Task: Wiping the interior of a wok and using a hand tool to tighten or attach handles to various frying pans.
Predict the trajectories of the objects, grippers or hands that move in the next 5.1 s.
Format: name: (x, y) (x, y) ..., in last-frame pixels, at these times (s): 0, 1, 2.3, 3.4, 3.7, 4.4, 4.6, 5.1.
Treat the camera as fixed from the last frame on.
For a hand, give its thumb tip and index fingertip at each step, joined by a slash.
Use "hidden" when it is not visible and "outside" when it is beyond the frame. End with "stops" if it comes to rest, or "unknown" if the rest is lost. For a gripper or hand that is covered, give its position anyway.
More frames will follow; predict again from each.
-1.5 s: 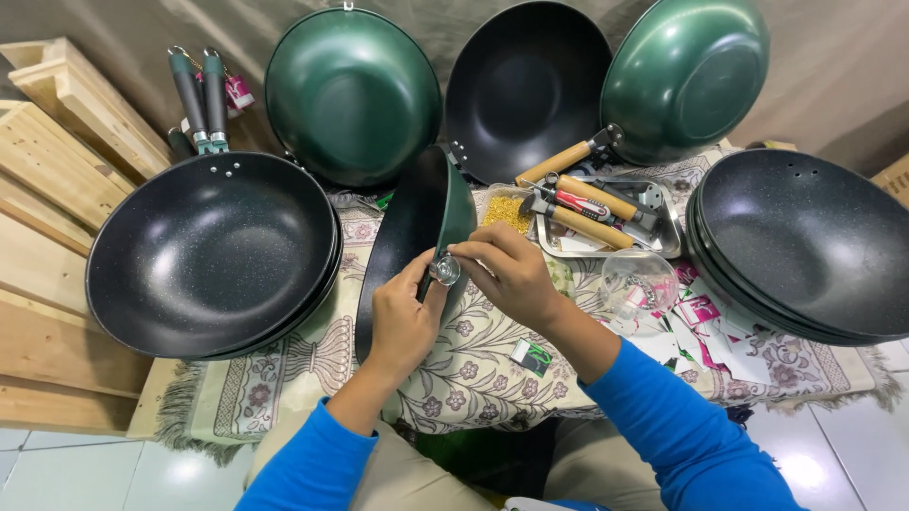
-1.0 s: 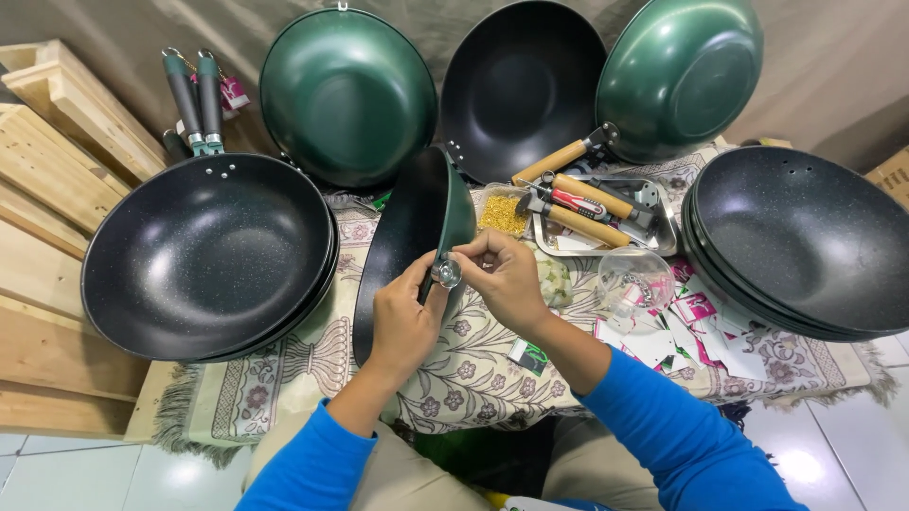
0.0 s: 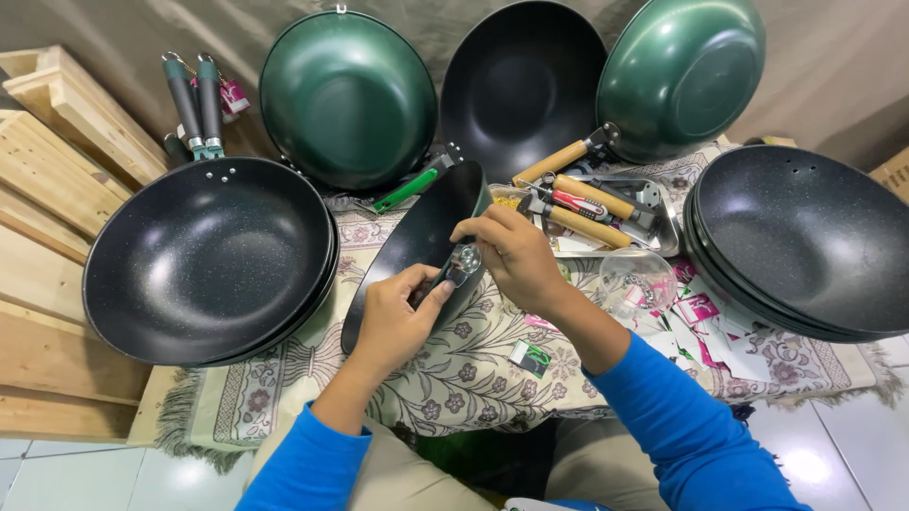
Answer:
green wok with black interior and handle: (423, 248) (438, 245) (432, 247) (404, 264) (405, 264) (405, 263) (405, 263) (427, 244)
left hand: (450, 280)/(447, 289) (443, 266)/(440, 281) (444, 268)/(439, 283) (437, 273)/(431, 297) (439, 273)/(433, 298) (437, 275)/(436, 296) (438, 277)/(438, 288) (435, 271)/(442, 270)
right hand: (474, 236)/(452, 235) (625, 268)/(620, 264) (627, 289)/(634, 280) (447, 265)/(439, 270) (445, 267)/(437, 270) (438, 267)/(441, 269) (429, 264)/(426, 266) (495, 168)/(484, 159)

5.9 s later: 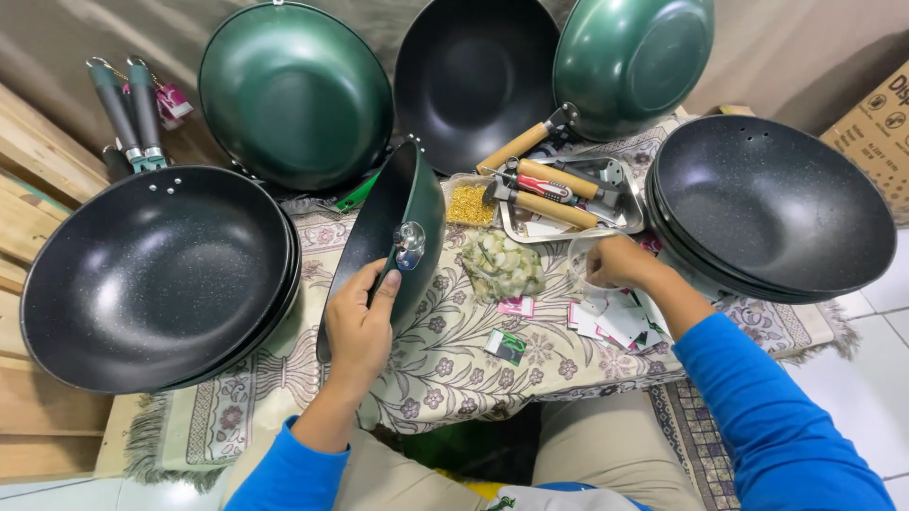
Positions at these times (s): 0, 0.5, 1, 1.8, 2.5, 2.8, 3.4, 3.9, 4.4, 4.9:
small metal nut: hidden hidden hidden (475, 257) (407, 268) stops
right hand: (592, 287)/(590, 280) (598, 261)/(594, 259) (592, 277)/(596, 272) (475, 263)/(474, 252) (415, 269)/(411, 261) stops

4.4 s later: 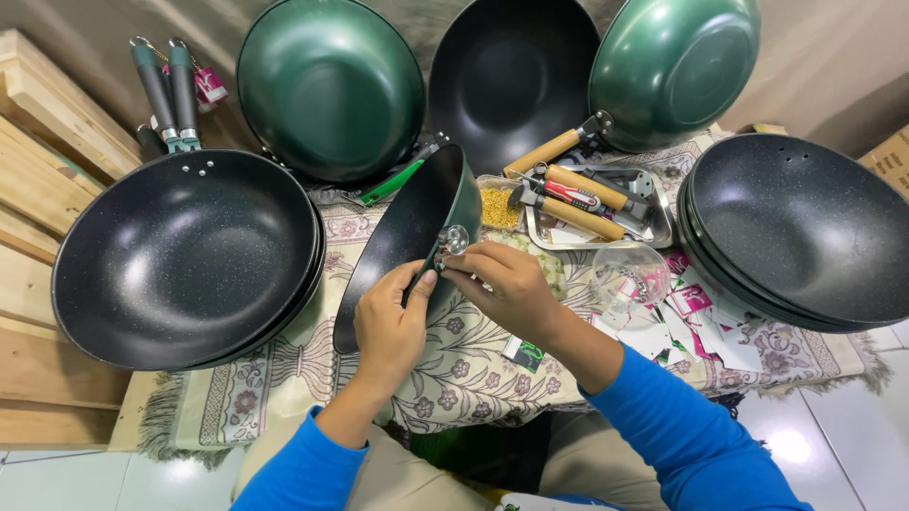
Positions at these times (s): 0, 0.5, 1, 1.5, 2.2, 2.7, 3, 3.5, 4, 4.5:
small metal nut: (440, 264) (440, 264) (450, 261) (441, 264) (433, 262) (446, 259) (456, 284) (469, 315) (478, 339) (445, 263)
left hand: (427, 266)/(437, 271) (427, 266)/(437, 271) (423, 265)/(435, 270) (422, 265)/(435, 271) (420, 265)/(433, 272) (407, 259)/(422, 267) (399, 256)/(416, 263) (400, 256)/(419, 261) (406, 259)/(421, 263) (407, 262)/(424, 267)
right hand: (449, 265)/(444, 260) (449, 266)/(446, 262) (452, 270)/(448, 250) (451, 269)/(446, 255) (441, 265)/(438, 262) (450, 262)/(449, 255) (487, 355)/(473, 342) (487, 360)/(481, 348) (484, 351)/(479, 338) (443, 268)/(440, 261)

